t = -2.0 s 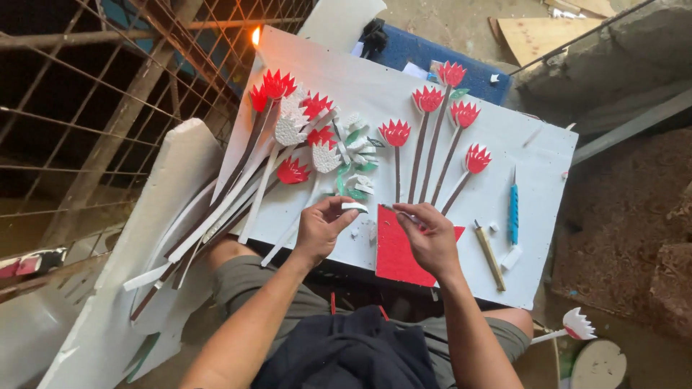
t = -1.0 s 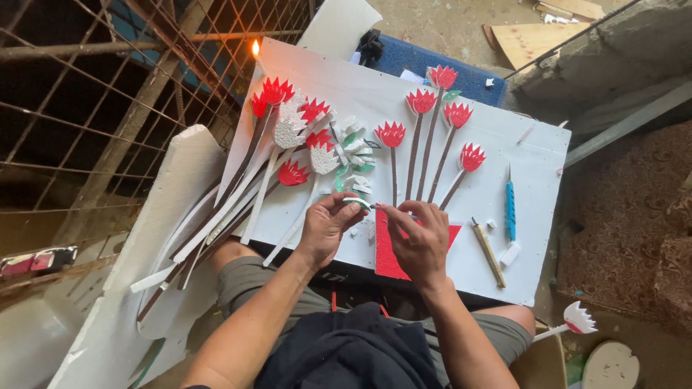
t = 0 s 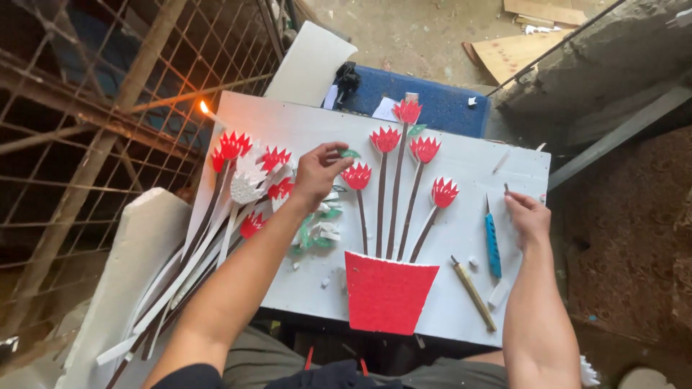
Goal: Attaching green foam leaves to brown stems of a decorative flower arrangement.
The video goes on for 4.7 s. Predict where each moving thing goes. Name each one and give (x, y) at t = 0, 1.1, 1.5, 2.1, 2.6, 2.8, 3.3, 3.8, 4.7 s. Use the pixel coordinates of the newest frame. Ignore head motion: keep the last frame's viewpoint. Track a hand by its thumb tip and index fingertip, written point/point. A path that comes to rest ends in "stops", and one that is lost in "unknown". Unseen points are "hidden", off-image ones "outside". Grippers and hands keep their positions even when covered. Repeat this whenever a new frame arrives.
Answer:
green foam leaf: (349, 155) (393, 126) (397, 126) (397, 126) (397, 126) (398, 125) (396, 123) (400, 120) (389, 125)
green foam leaf: (416, 130) (416, 130) (418, 131) (417, 130) (420, 129) (421, 127) (416, 131) (425, 128) (397, 258)
thin glue stick: (508, 194) (503, 225) stops
left hand: (356, 159)/(347, 144) (392, 129)/(394, 115) (397, 130)/(398, 115) (397, 131)/(398, 117) (398, 131)/(397, 117) (398, 125)/(397, 114) (395, 118)/(391, 113) (393, 113)/(389, 114) (383, 201)/(380, 188)
right hand: (508, 198)/(512, 193) (530, 192)/(533, 194) (419, 148)/(419, 133) (408, 148)/(408, 131) (409, 147)/(407, 131) (409, 148)/(408, 131) (414, 140)/(416, 122) (420, 133)/(423, 120) (393, 264)/(397, 249)

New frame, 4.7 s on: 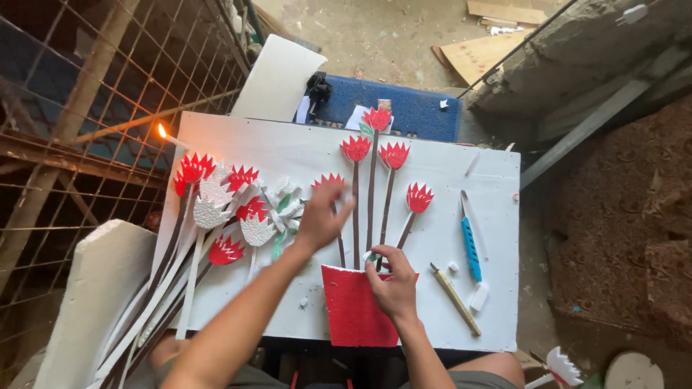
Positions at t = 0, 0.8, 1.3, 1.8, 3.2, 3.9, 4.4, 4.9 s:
green foam leaf: (372, 257) (290, 274) (289, 297) (295, 290) (277, 282) stops
thin glue stick: (476, 226) (476, 226) (456, 181) (186, 139) (329, 245) (308, 272) (331, 274) (352, 249)
left hand: (354, 202)/(350, 189) (294, 285)/(292, 259) (287, 305)/(288, 288) (293, 299)/(292, 285) (279, 290)/(273, 276) (268, 287)/(267, 278) (272, 287)/(271, 285) (270, 290)/(270, 283)
right hand: (368, 264)/(371, 248) (476, 223)/(482, 221) (464, 207)/(465, 191) (189, 150)/(191, 145) (309, 263)/(306, 253) (278, 295)/(275, 285) (280, 293)/(279, 292) (327, 274)/(321, 272)

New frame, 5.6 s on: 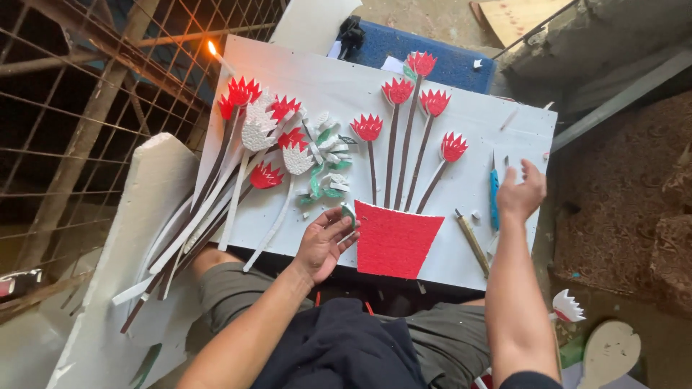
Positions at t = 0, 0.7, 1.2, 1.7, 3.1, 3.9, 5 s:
green foam leaf: (348, 213) (430, 154) (447, 78) (434, 77) (431, 73) (425, 75) (429, 71)
left hand: (348, 219)/(345, 210) (370, 179)/(363, 179) (416, 101)/(368, 77) (415, 113)/(364, 77) stops
right hand: (511, 169)/(521, 161) (428, 162)/(434, 146) (450, 85)/(446, 71) (437, 84)/(430, 72) (427, 82)/(427, 69) (425, 81)/(416, 72) (431, 79)/(425, 63)

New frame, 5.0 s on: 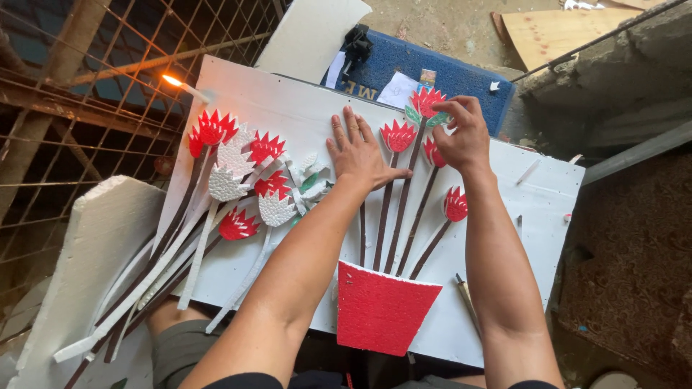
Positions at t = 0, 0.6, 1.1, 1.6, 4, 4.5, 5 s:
green foam leaf: hidden hidden hidden hidden (275, 255) (312, 264) (325, 316)
left hand: (412, 170)/(359, 117) (411, 171)/(358, 117) (412, 170)/(358, 117) (413, 169)/(358, 116) outside outside (321, 338)/(319, 305)
right hand: (439, 129)/(432, 110) (433, 129)/(432, 116) (428, 127)/(422, 117) (435, 129)/(436, 105) (292, 254)/(282, 233) (310, 263)/(306, 255) (329, 319)/(339, 311)

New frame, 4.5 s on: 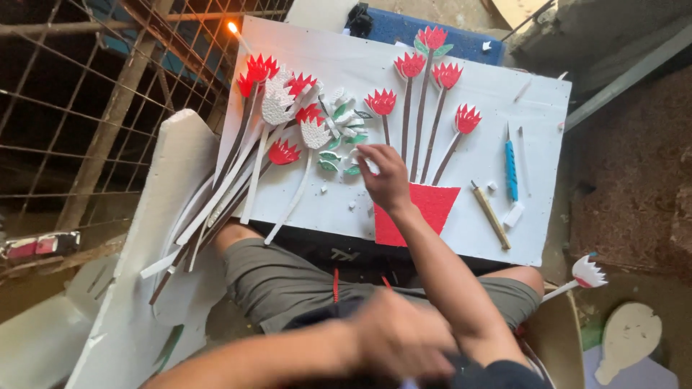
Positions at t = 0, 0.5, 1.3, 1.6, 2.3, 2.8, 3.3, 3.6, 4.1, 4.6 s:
green foam leaf: (358, 155) (371, 201) (335, 196) (332, 200) (327, 202) (326, 204) (327, 204) (328, 203) (325, 195) (324, 189)
blue craft knife: (510, 164) (510, 164) (510, 164) (510, 164) (411, 209) (353, 223) (354, 223) (349, 228) (350, 220) (340, 209)
left hand: (434, 346)/(439, 335) (370, 218)/(365, 191) (329, 196)/(331, 194) (326, 202)/(327, 196) (326, 208)/(325, 197) (331, 209)/(327, 198) (333, 211)/(326, 195) (334, 211)/(329, 197) (327, 202)/(328, 189) (327, 194)/(331, 183)
right hand: (356, 156)/(353, 145) (374, 202)/(382, 197) (482, 213)/(488, 205) (514, 177)/(526, 172) (416, 226)/(409, 220) (363, 240)/(360, 234) (361, 240)/(359, 230) (352, 251)/(359, 228) (353, 235)/(354, 224) (346, 226)/(346, 204)

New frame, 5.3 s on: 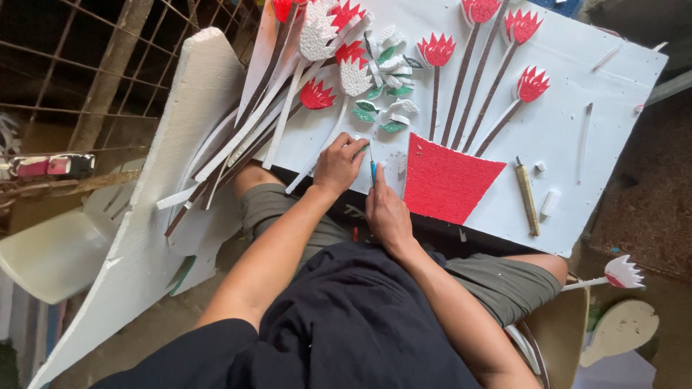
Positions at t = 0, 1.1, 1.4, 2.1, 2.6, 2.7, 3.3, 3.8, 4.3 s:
green foam leaf: (361, 149) (362, 157) (363, 155) (357, 158) (358, 158) (358, 158) (358, 157) (342, 151) (375, 161)
blue craft knife: (374, 171) (387, 193) (384, 191) (372, 182) (372, 179) (372, 178) (370, 174) (368, 174) (361, 162)
left hand: (362, 155)/(368, 145) (355, 160)/(365, 151) (357, 162)/(364, 152) (363, 167)/(362, 151) (361, 165)/(362, 150) (360, 165)/(362, 149) (361, 167)/(362, 150) (349, 160)/(341, 144) (388, 168)/(371, 162)
right hand: (372, 194)/(379, 167) (386, 213)/(393, 185) (384, 210)/(389, 183) (374, 201)/(377, 173) (373, 201)/(376, 173) (374, 201)/(377, 173) (370, 197)/(375, 170) (370, 199)/(373, 169) (375, 185)/(388, 157)

